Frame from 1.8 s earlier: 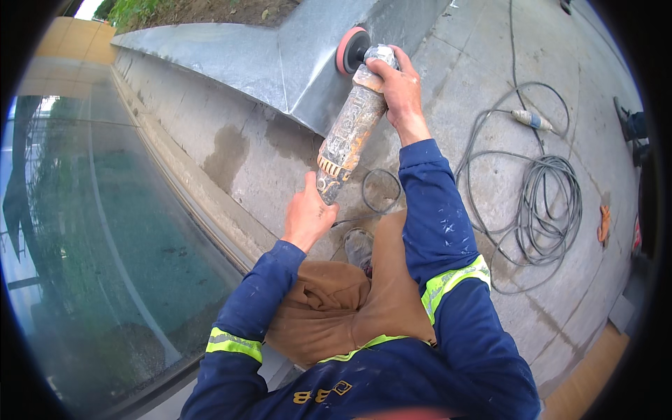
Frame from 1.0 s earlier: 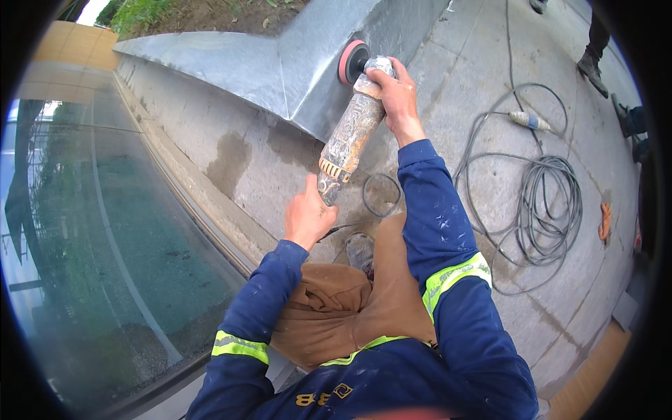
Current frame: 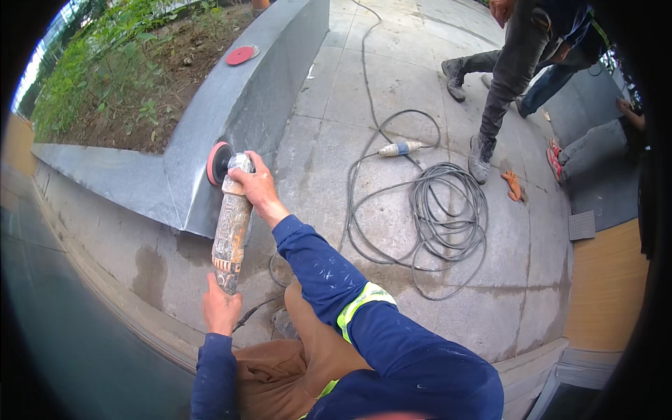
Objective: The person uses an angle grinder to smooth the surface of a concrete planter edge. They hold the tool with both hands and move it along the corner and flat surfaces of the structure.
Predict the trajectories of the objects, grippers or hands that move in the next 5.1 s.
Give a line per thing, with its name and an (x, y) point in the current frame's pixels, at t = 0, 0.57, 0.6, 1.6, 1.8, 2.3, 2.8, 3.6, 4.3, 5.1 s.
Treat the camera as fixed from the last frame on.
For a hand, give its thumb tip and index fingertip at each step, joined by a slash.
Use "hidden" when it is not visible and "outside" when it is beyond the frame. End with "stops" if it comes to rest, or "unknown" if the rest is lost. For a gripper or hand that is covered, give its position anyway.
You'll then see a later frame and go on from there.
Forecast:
angle grinder with red pad: (233, 217) (234, 218) (235, 217) (249, 214) (258, 209) (259, 207) (261, 217) (237, 232) (232, 237) (237, 232)
left hand: (237, 292)/(220, 277) (233, 294)/(215, 276) (234, 293)/(216, 275) (239, 288)/(224, 273) (236, 282)/(222, 267) (246, 276)/(229, 259) (252, 291)/(231, 277) (241, 304)/(220, 288) (231, 307)/(215, 292) (243, 301)/(221, 285)
right hand: (231, 171)/(242, 155) (231, 172)/(242, 156) (233, 171)/(244, 155) (250, 170)/(268, 150) (263, 169)/(287, 144) (256, 166)/(287, 123) (267, 168)/(280, 148) (235, 183)/(243, 169) stops

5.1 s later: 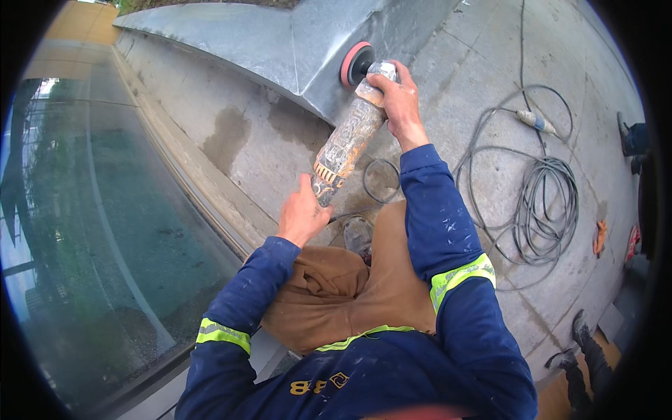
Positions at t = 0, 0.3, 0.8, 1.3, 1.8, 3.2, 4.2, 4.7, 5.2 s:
angle grinder with red pad: (354, 128) (354, 124) (356, 125) (357, 125) (354, 122) (358, 116) stops
left hand: (329, 204)/(311, 179) (326, 204)/(309, 177) (328, 201)/(311, 173) (327, 202)/(310, 174) (325, 201)/(308, 173) (330, 194)/(311, 164) stops
right hand: (370, 77)/(383, 64) (371, 73)/(381, 60) (372, 72)/(385, 61) (373, 74)/(385, 63) (372, 69)/(381, 57) (372, 65)/(384, 51) (372, 61)/(385, 47) stops

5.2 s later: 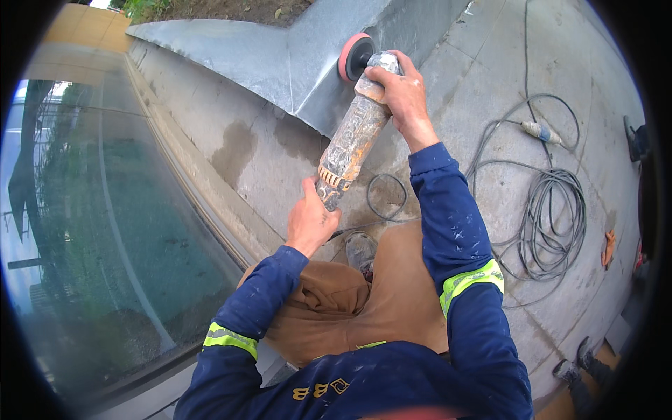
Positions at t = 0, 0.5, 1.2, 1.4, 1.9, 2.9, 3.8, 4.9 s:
angle grinder with red pad: (358, 125) (356, 130) (355, 129) (363, 137) (396, 132) (411, 141) (404, 139) (401, 142)
left hand: (335, 208)/(314, 179) (334, 208)/(314, 180) (331, 208)/(311, 178) (331, 211)/(316, 178) (346, 208)/(334, 169) (285, 205)/(281, 196) (295, 172)/(288, 159) (295, 173)/(288, 160)
right hand: (370, 71)/(383, 56) (370, 73)/(384, 57) (369, 76)/(382, 61) (380, 87)/(392, 76) (473, 80)/(456, 68) (453, 118)/(423, 106) (444, 115)/(419, 108) (438, 115)/(417, 108)

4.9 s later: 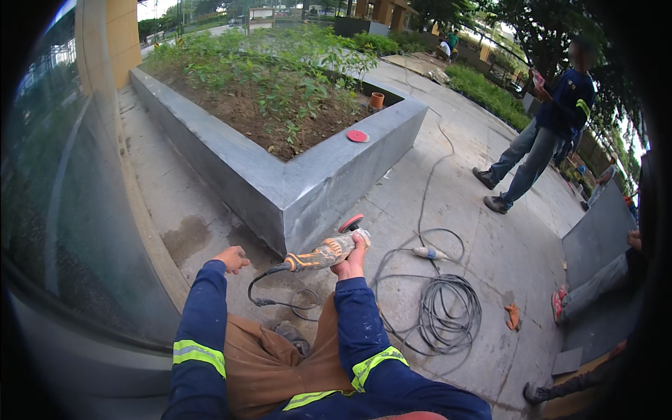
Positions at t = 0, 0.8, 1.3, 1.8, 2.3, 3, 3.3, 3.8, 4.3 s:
angle grinder with red pad: (330, 251) (326, 252) (326, 244) (337, 239) (302, 256) (291, 270) (281, 303) (267, 286) (268, 289)
left hand: (248, 262)/(242, 255) (249, 261)/(242, 253) (287, 263)/(277, 251) (299, 283)/(295, 256) (275, 298)/(267, 275) (258, 307)/(254, 287) (253, 338)/(246, 318) (241, 322)/(232, 304) (244, 325)/(235, 309)
right hand: (355, 233)/(342, 232) (351, 234)/(338, 232) (331, 230)/(336, 230) (370, 221)/(364, 217) (318, 225)/(318, 231) (311, 246)/(312, 247) (298, 277)/(302, 279) (286, 255)/(292, 261) (286, 262)/(292, 266)

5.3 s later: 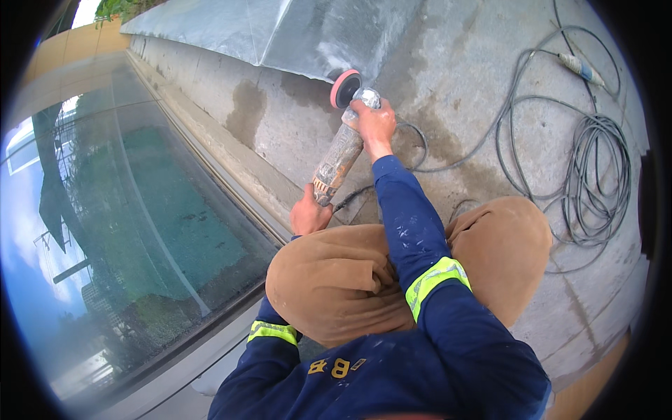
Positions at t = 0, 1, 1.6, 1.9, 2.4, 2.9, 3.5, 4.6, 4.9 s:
angle grinder with red pad: (342, 148) (349, 145) (350, 144) (352, 144) (351, 144) (345, 144) (341, 148) (334, 127) (336, 126)
left hand: (328, 206)/(313, 190) (335, 202)/(318, 185) (336, 202)/(321, 185) (338, 202)/(323, 184) (335, 201)/(319, 184) (332, 201)/(316, 186) (331, 203)/(316, 190) (327, 185)/(311, 172) (327, 186)/(311, 173)
right hand: (353, 104)/(371, 101) (359, 101)/(377, 100) (362, 101)/(380, 103) (362, 100)/(381, 99) (360, 101)/(378, 100) (350, 99)/(370, 95) (348, 103)/(369, 98) (336, 79)/(356, 73) (339, 77)/(358, 70)

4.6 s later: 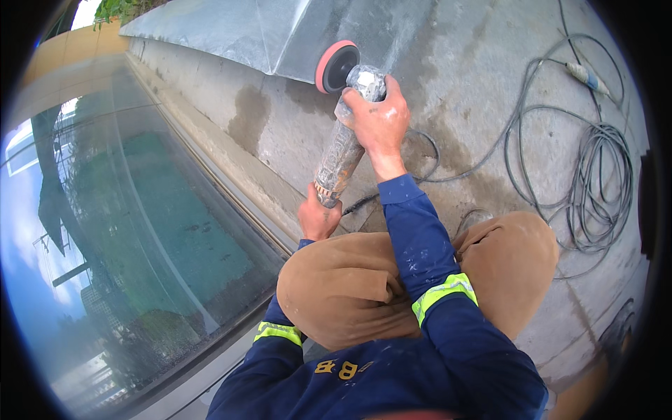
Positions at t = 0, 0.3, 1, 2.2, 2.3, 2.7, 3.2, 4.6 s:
right hand: (350, 92)/(370, 85) (353, 89)/(372, 82) (357, 82)/(378, 77) (356, 81)/(379, 78) (354, 85)/(378, 80) (352, 80)/(378, 75) (350, 71)/(378, 66) (349, 69)/(380, 65)

